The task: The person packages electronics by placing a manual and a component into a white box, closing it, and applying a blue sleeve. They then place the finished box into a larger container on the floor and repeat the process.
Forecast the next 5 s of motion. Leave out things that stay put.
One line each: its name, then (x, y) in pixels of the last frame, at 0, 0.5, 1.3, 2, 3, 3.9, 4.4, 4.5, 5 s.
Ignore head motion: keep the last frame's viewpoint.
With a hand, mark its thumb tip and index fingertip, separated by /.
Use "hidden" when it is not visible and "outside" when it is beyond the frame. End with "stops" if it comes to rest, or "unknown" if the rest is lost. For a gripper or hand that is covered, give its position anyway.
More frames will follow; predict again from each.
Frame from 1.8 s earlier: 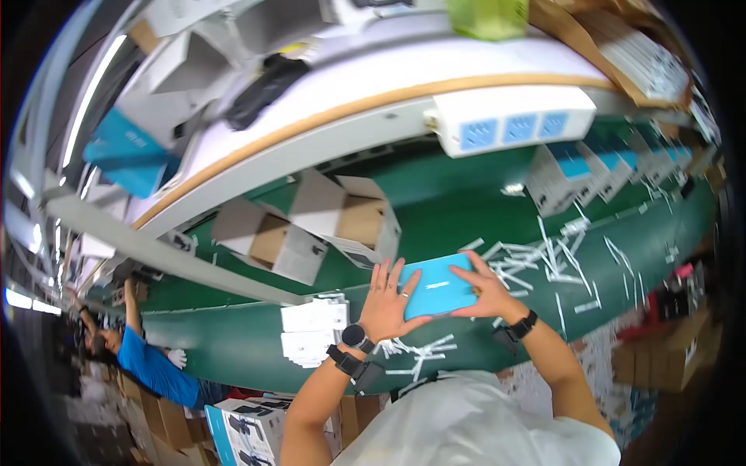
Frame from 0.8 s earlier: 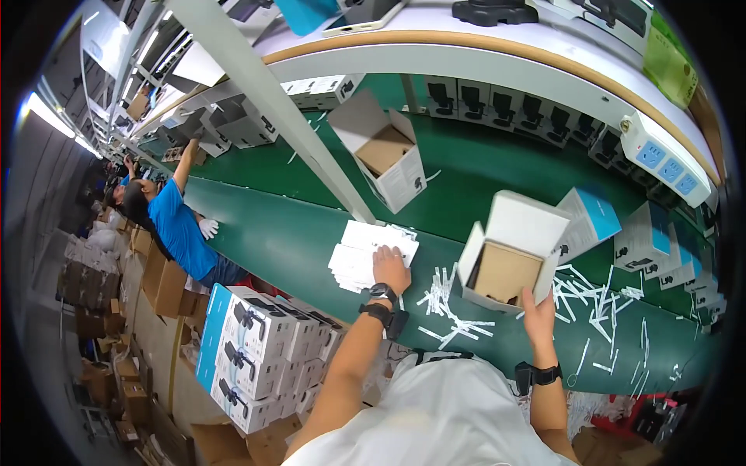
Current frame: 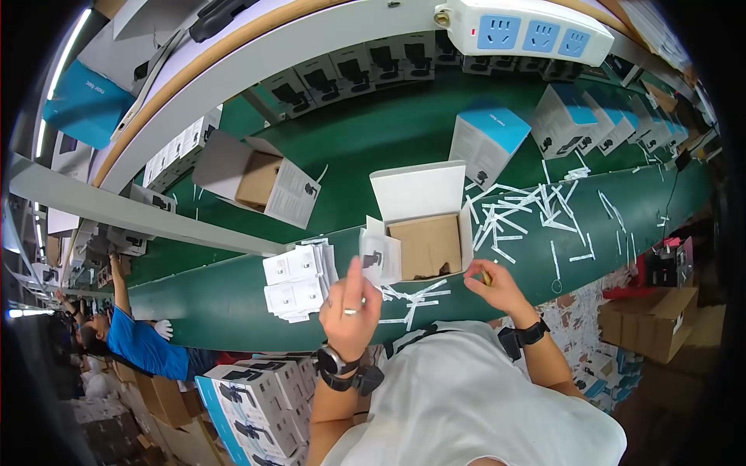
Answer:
small yellow tool: (485, 276) (495, 265) hidden hidden (478, 240) (488, 181) (492, 151) (487, 177) (431, 252)
white backing paper strip: hidden hidden hidden hidden hidden hidden (469, 119) (428, 142) (428, 142)
left hand: (360, 281)/(355, 257) (384, 269)/(371, 243) (390, 268)/(369, 254) (388, 271)/(373, 263) (436, 284)/(440, 248) (434, 282)/(433, 271) (446, 282)/(448, 248) (450, 280)/(445, 243) (421, 280)/(415, 264)
right hand: (466, 282)/(467, 270) (476, 264)/(474, 251) (464, 269)/(451, 246) (462, 273)/(453, 249) (469, 239)/(469, 228) (389, 238)/(400, 228) (497, 109)/(469, 129) (473, 134)/(451, 163) (418, 264)/(425, 253)

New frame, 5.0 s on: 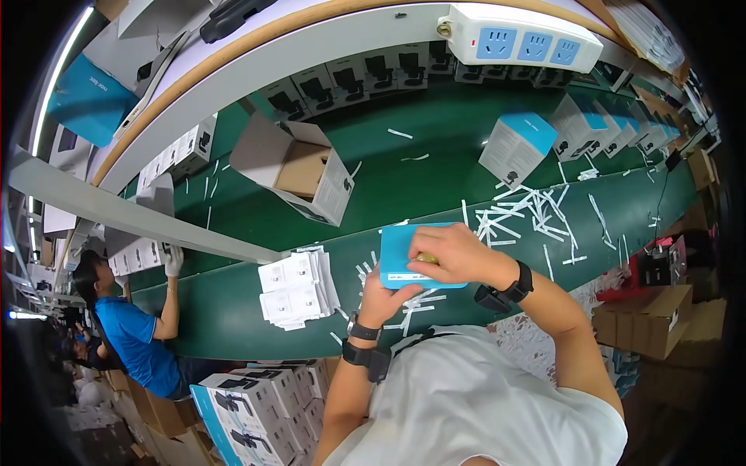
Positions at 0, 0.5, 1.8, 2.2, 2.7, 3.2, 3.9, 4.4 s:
white and blue product box: (422, 255) (412, 255) (420, 245) (419, 239) (445, 226) (514, 127) (501, 138) (501, 138)
white and blue product box: (304, 171) (304, 171) (304, 171) (304, 171) (304, 171) (339, 160) (408, 237) (416, 260)
left hand: (417, 285)/(410, 270) (420, 289)/(410, 277) (396, 295)/(398, 268) (423, 291)/(426, 258) (411, 282)/(400, 232) (324, 201)/(329, 162) (355, 282)/(338, 259) (321, 271)/(305, 262)
right hand: (414, 269)/(420, 259) (404, 271)/(410, 264) (449, 280)/(448, 263) (451, 288)/(442, 276) (426, 287)/(422, 234) (472, 153)/(494, 127) (442, 224)/(452, 221) (467, 302)/(466, 278)

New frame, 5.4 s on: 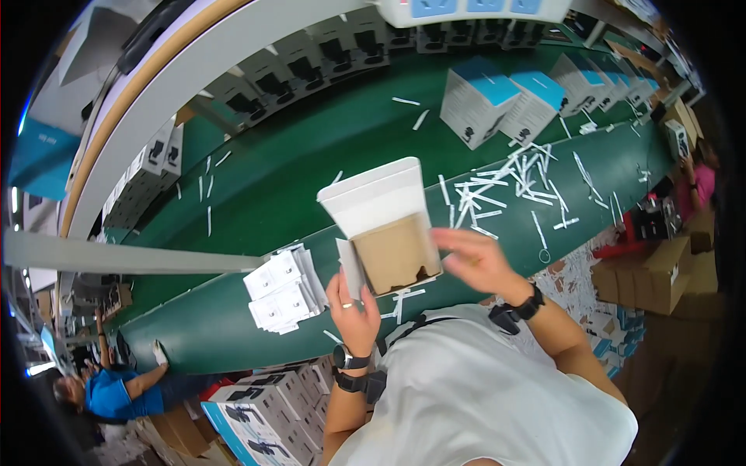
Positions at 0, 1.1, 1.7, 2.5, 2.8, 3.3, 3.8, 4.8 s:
small yellow tool: hidden (457, 234) hidden hidden hidden (431, 212) (452, 197) (489, 186)
white backing paper strip: hidden hidden hidden hidden hidden (390, 233) (375, 161) (375, 161)
left hand: (373, 289)/(341, 267) (420, 286)/(418, 252) (425, 283)/(416, 270) (423, 284)/(417, 264) (420, 286)/(418, 268) (426, 284)/(422, 254) (420, 289)/(414, 253) (392, 278)/(355, 253)
right hand: (447, 264)/(441, 243) (445, 229)/(451, 227) (368, 244)/(373, 236) (366, 245)/(372, 227) (369, 244)/(374, 230) (403, 216)/(416, 188) (432, 184)/(413, 187) (476, 203)/(481, 179)

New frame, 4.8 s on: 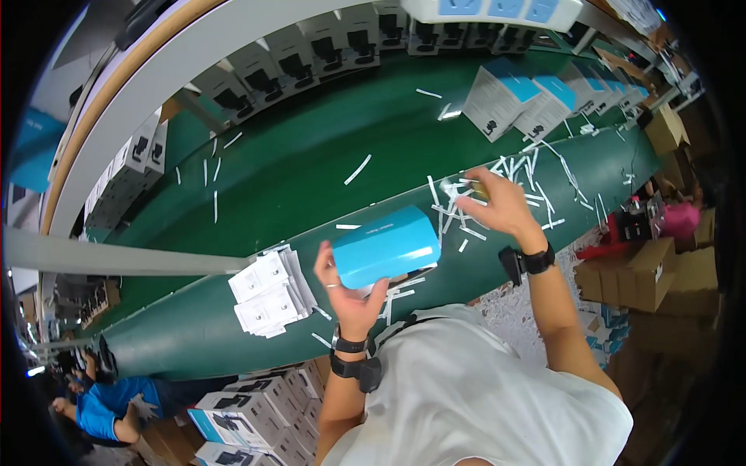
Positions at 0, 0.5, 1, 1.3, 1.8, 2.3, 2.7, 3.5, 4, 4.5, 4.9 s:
white and blue product box: (386, 249) (377, 238) (368, 236) (375, 243) (382, 240) (388, 250) (390, 248) (385, 249) (384, 243) (391, 244) (390, 235)
small yellow tool: (479, 189) (426, 229) (429, 248) (432, 260) (436, 281) (455, 247) (453, 256) hidden hidden hidden hidden
left hand: (382, 280)/(345, 256) (364, 264)/(338, 239) (354, 269)/(338, 251) (363, 272)/(343, 254) (409, 290)/(407, 247) (397, 295)/(386, 265) (379, 296)/(356, 259) (366, 303)/(367, 273) (386, 292)/(383, 257) (396, 281)/(365, 227) (390, 276)/(366, 222)
right hand: (466, 205)/(471, 182) (402, 240)/(407, 205) (400, 250)/(412, 214) (407, 256)/(419, 224) (432, 290)/(421, 274) (431, 268)/(427, 243) (430, 270)/(432, 232) (433, 273)/(419, 256) (428, 272)/(417, 255) (415, 273)/(394, 226) (416, 261)/(409, 220)

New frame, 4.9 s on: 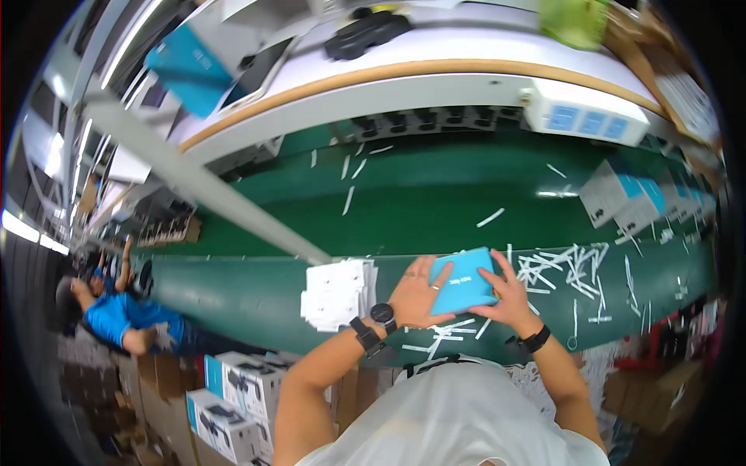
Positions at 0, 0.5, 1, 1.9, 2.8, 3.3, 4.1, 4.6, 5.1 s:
white and blue product box: (463, 281) (504, 184) (502, 184) hidden hidden hidden (555, 184) stops
white and blue product box: hidden hidden hidden hidden (545, 427) (566, 455) (601, 356) (569, 279) (576, 272)
white and blue product box: hidden hidden hidden hidden (561, 457) outside (626, 319) (591, 247) (607, 262)
white and blue product box: hidden hidden hidden hidden outside outside (673, 354) (658, 260) (658, 252)
pink plastic stool: hidden (499, 454) (475, 449) (475, 449) (475, 449) (475, 449) (475, 449) hidden hidden
left hand: (450, 315)/(448, 263) (502, 191)/(483, 161) (465, 159)/(465, 147) (583, 374)/(587, 364) (546, 432)/(544, 428) (554, 446)/(553, 441) (570, 346)/(565, 332) (536, 288)/(522, 276) (535, 281)/(531, 272)
right hand: (475, 310)/(482, 273) (500, 409)/(498, 410) (464, 408)/(465, 407) (447, 452)/(446, 450) outside outside (672, 323)/(663, 324) (643, 242)/(627, 251) (620, 327)/(619, 327)

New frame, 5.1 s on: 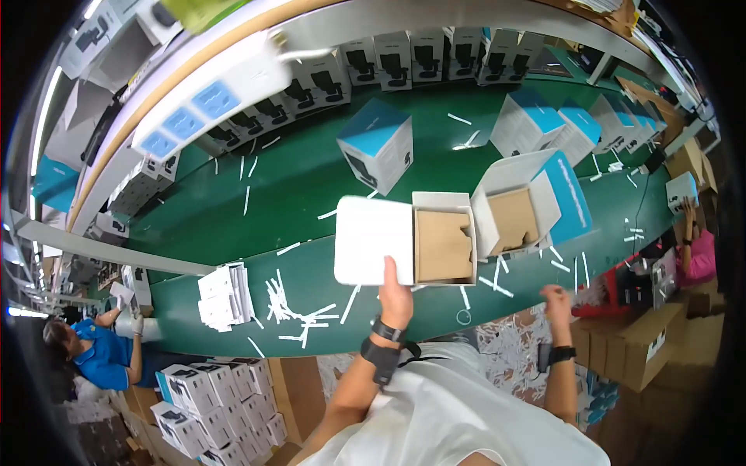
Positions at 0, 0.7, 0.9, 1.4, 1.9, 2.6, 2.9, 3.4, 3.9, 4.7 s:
white and blue product box: (439, 241) (358, 281) (349, 281) (346, 284) (346, 284) (337, 283) (346, 279) (343, 280) (349, 276) (331, 294)
white folded manual: (220, 281) (217, 280) (219, 281) (218, 287) (252, 305) hidden hidden hidden hidden hidden
small yellow tool: hidden hidden hidden hidden hidden hidden (399, 279) (371, 288) (315, 275) (330, 303)
left hand: (383, 260)/(388, 247) (246, 281)/(220, 274) (247, 275)/(233, 269) (180, 321)/(195, 305) (274, 301)/(262, 278) (336, 326)/(314, 287) (350, 323)/(357, 295) (352, 322)/(357, 297) (356, 324)/(357, 311) (333, 332)/(338, 307)
right hand: (545, 289)/(544, 289) (393, 300)/(401, 291) (389, 311)/(398, 293) (412, 332)/(409, 329) (405, 346)/(403, 340) (366, 321)/(359, 302) (388, 278)/(398, 269) (356, 282)/(364, 278) (307, 274)/(316, 268) (316, 313)/(321, 302)

